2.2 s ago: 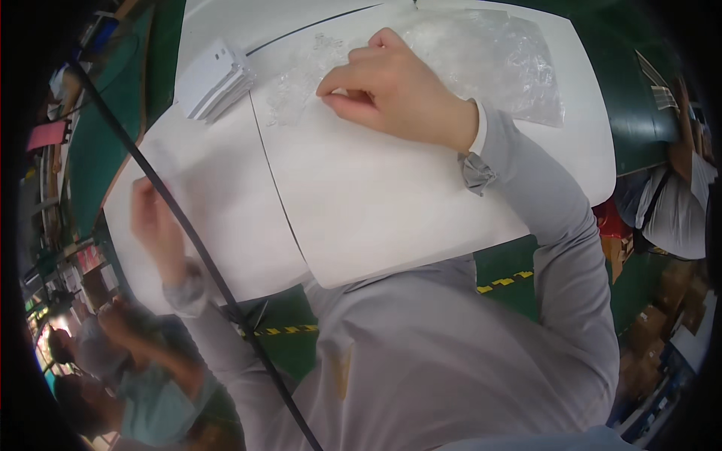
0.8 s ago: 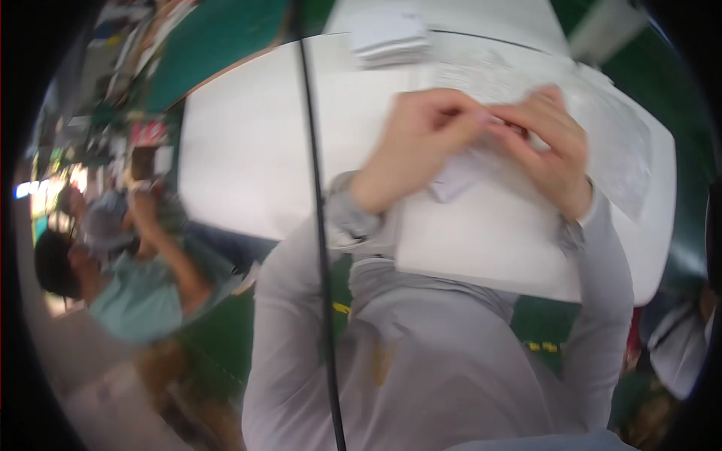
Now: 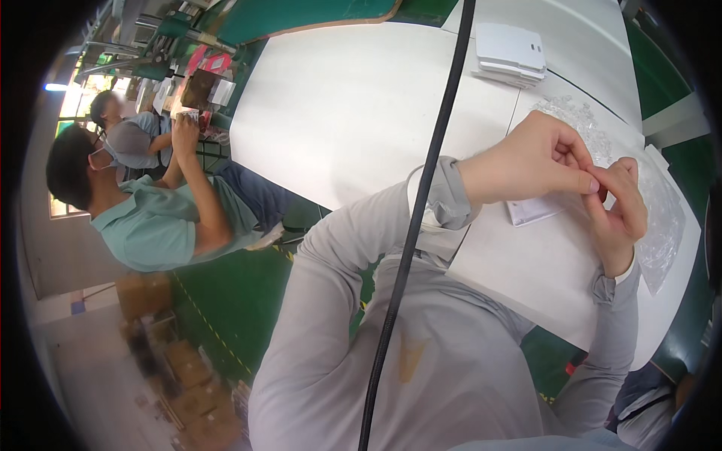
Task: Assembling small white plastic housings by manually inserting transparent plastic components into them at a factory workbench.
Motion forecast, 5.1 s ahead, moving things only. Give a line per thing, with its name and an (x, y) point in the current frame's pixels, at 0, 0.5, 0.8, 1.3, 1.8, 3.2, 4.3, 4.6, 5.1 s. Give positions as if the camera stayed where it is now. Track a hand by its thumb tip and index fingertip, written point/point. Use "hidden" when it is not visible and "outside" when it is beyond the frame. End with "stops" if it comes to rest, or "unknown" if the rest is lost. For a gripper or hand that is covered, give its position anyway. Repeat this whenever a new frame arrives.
white plastic card housing: (535, 203) (535, 203) (535, 203) (531, 194) (547, 203) hidden (538, 181) (530, 184) (514, 55)
small transparent plastic insert: (591, 174) (589, 170) (593, 178) (552, 161) (566, 183) (556, 200) hidden hidden hidden
left hand: (594, 188)/(588, 183) (586, 173)/(587, 173) (588, 175)/(587, 172) (531, 169)/(539, 162) (548, 184)/(552, 180) (528, 207)/(547, 188) (531, 231)/(541, 208) (524, 221)/(540, 170) (501, 80)/(500, 27)
right hand: (583, 180)/(587, 169) (583, 180)/(590, 164) (586, 179)/(593, 166) (563, 172)/(566, 167) (572, 190)/(576, 188) (562, 206)/(565, 196) (560, 207)/(563, 211) (559, 211)/(563, 206) (575, 189)/(580, 195)

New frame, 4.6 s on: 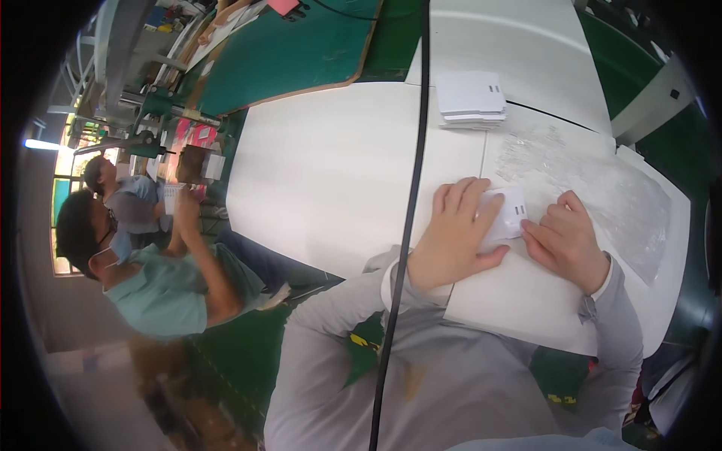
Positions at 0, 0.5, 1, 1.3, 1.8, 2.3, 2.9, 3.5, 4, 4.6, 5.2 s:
white plastic card housing: (496, 215) (456, 101) (471, 91) (471, 91) (471, 91) (474, 84) (466, 91) (467, 93) hidden hidden hidden
stack of white plastic housings: (470, 99) (470, 99) (470, 99) (470, 99) (470, 99) (470, 97) (466, 101) (468, 102) (484, 73) (510, 105) (477, 93)
left hand: (499, 249)/(503, 201) (451, 125)/(439, 74) (456, 94)/(456, 53) (369, 36)/(398, 34) (432, 51)/(450, 59) (447, 51)/(456, 61) (453, 55)/(461, 65) (447, 48)/(461, 61) (459, 57)/(443, 29) (519, 144)/(500, 56) (493, 120)/(463, 67)
right hand: (530, 233)/(531, 229) (539, 211)/(545, 215) (522, 225)/(528, 225) (538, 204)/(536, 185) (508, 147)/(502, 54) (498, 128)/(477, 65) (495, 135)/(468, 70) (498, 126)/(468, 74) (517, 70)/(506, 63) (534, 116)/(517, 85) (491, 74)/(494, 58)

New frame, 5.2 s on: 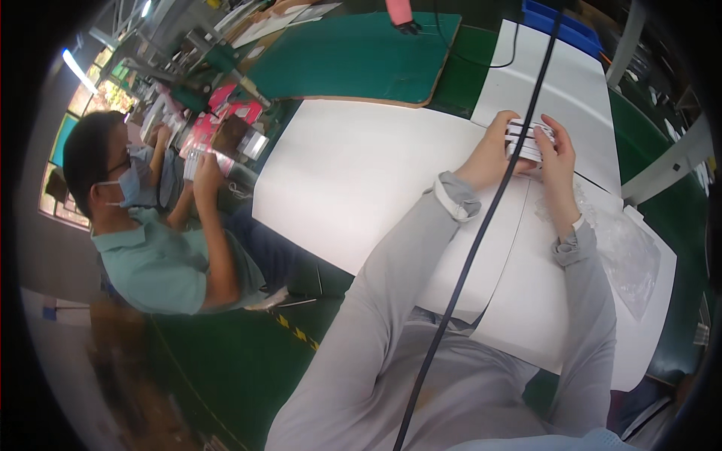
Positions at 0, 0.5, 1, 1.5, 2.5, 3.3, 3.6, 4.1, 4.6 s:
stack of white plastic housings: (528, 142) (530, 147) (530, 145) (532, 150) (529, 146) (521, 149) (519, 156) (522, 163) (527, 166)
left hand: (532, 167)/(517, 119) (536, 161)/(517, 114) (532, 141)/(510, 109) (533, 143)/(509, 112) (530, 146)/(507, 111) (524, 143)/(505, 121) (507, 146)/(484, 124) (507, 147)/(496, 116) (509, 151)/(506, 131)
right hand: (537, 129)/(539, 117) (535, 135)/(537, 120) (540, 134)/(534, 117) (542, 137)/(534, 119) (543, 138)/(535, 117) (537, 140)/(534, 117) (515, 160)/(510, 122) (506, 182)/(511, 129) (507, 175)/(511, 134)

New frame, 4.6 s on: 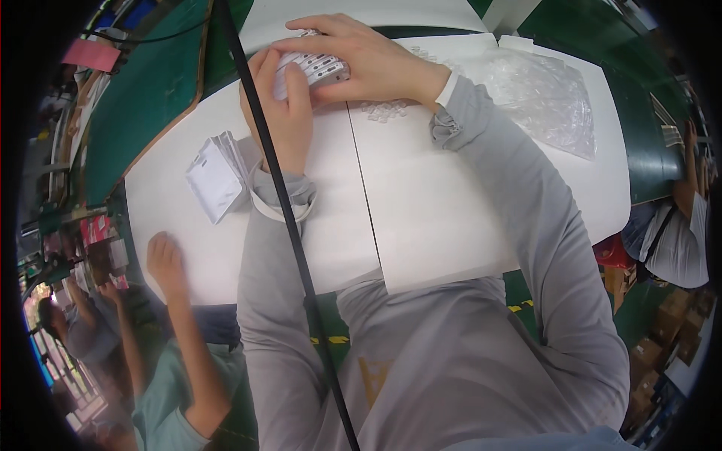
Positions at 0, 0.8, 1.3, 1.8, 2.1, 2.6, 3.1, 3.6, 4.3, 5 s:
stack of white plastic housings: (309, 69) (309, 60) (316, 64) (314, 57) (317, 57) (315, 58) (319, 59) stops
left hand: (289, 66)/(277, 48) (297, 63)/(284, 43) (310, 67)/(290, 49) (314, 57)/(267, 46) (317, 56)/(280, 43) (313, 55)/(282, 44) stops
right hand: (313, 91)/(277, 48) (314, 89)/(283, 37) (325, 93)/(288, 45) (324, 87)/(292, 38) stops

